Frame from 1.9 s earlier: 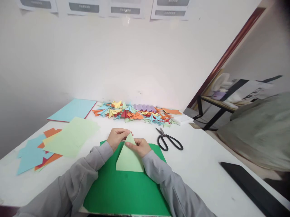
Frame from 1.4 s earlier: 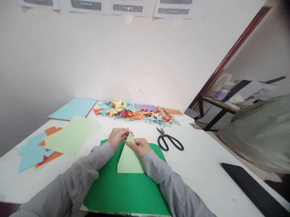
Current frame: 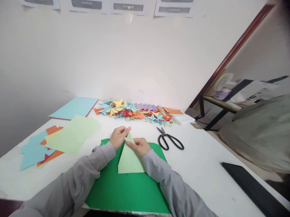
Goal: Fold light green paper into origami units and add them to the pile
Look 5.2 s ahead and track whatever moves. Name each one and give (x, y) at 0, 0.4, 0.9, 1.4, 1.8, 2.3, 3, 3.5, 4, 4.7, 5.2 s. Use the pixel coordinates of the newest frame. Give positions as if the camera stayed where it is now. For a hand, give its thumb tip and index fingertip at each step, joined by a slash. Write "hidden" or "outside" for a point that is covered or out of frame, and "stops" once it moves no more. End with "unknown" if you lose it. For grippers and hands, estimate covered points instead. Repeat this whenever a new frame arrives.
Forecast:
light green folded paper: (130, 158) (129, 155) (130, 152) (133, 148) (134, 158) (134, 158) (142, 145) (135, 152) (132, 126) (124, 124) (121, 121)
left hand: (131, 127)/(127, 135) (129, 126)/(124, 133) (134, 134)/(129, 136) (134, 134)/(130, 138) (135, 139)/(130, 146) (133, 139)/(129, 145) (130, 140)/(130, 145) (134, 141)/(133, 142) (118, 121)/(116, 120) (132, 132)/(135, 134) (130, 127)/(133, 130)
right hand: (126, 142)/(130, 148) (130, 137)/(138, 146) (129, 139)/(135, 145) (131, 138)/(133, 140) (133, 135)/(136, 141) (132, 135)/(139, 140) (149, 126)/(152, 131) (139, 130)/(142, 135) (145, 128)/(148, 130) (129, 139)/(130, 144) (129, 140)/(128, 141)

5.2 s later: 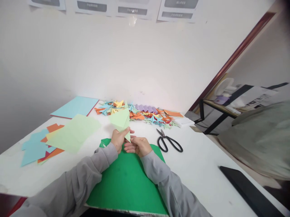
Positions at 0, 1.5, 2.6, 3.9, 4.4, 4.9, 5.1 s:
light green folded paper: (122, 122) (129, 122) (127, 124) (125, 128) (128, 127) (132, 126) (131, 126)
left hand: (130, 128)/(133, 131) (135, 132)/(136, 135) (118, 118)/(126, 124) (128, 125)/(128, 126) unknown
right hand: (129, 140)/(128, 142) (128, 139)/(128, 141) (128, 139)/(127, 142) (131, 135)/(127, 128) unknown

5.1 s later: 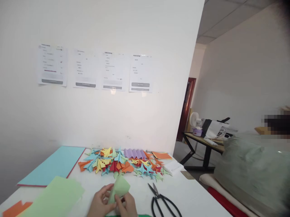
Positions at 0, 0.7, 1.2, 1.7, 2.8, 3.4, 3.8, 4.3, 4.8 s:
light green folded paper: (119, 188) (117, 185) (116, 183) (121, 185) (118, 203) outside outside (119, 214) (119, 173)
left hand: (116, 203)/(115, 184) (115, 193)/(118, 190) (115, 188)/(115, 184) (116, 196)/(112, 175) (118, 204)/(114, 214) (119, 209)/outside (116, 204)/(108, 213) (110, 197)/(108, 207) (102, 185)/(110, 184)
right hand: (117, 194)/(116, 193) (120, 190)/(123, 192) (125, 192)/(128, 182) (121, 201)/(120, 191) (117, 202)/(118, 202) (122, 198)/(126, 206) (130, 188)/(135, 196) (132, 186)/(137, 195) (127, 191)/(129, 193)

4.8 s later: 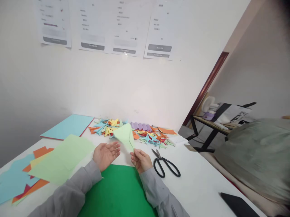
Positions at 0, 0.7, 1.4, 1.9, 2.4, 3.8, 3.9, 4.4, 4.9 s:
light green folded paper: (126, 136) (115, 144) (115, 142) (121, 143) (118, 146) (118, 144) (125, 142) (126, 148) (122, 155)
left hand: (110, 143)/(117, 143) (124, 151)/(125, 154) (124, 152)/(126, 155) (124, 151)/(121, 158) (114, 144)/(114, 146) (125, 155)/(120, 151) (124, 155)/(120, 151) (121, 153)/(118, 143) (117, 156)/(120, 157)
right hand: (133, 150)/(134, 152) (121, 159)/(121, 163) (121, 158)/(121, 163) (122, 156)/(124, 165) (119, 160)/(121, 167) (123, 162)/(123, 166) (121, 163)/(120, 165) (128, 157)/(125, 152) (128, 159)/(124, 157)

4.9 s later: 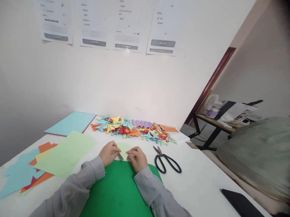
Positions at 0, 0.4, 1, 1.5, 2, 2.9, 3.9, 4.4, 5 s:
right hand: (129, 155)/(126, 153) (128, 153)/(128, 155) (129, 149)/(130, 153) (128, 149)/(130, 154) (128, 150)/(130, 154) (128, 151)/(130, 157) (128, 152)/(131, 157) (128, 153)/(131, 157) (128, 153)/(130, 151)

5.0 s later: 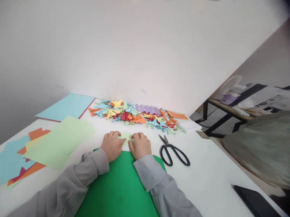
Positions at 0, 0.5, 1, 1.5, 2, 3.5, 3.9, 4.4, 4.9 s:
left hand: (122, 142)/(127, 141) (121, 141)/(126, 140) (126, 147)/(127, 149) (126, 148)/(126, 150) (120, 142)/(123, 139) (123, 141)/(123, 143) (122, 140)/(123, 140) (121, 139)/(122, 141) (124, 143)/(125, 143)
right hand: (130, 141)/(132, 139) (130, 141)/(135, 133) (131, 141)/(136, 133) (132, 144)/(133, 136) (130, 142)/(129, 142) (128, 142)/(128, 143) (130, 142)/(129, 143) (130, 142)/(127, 141) (130, 143)/(126, 141)

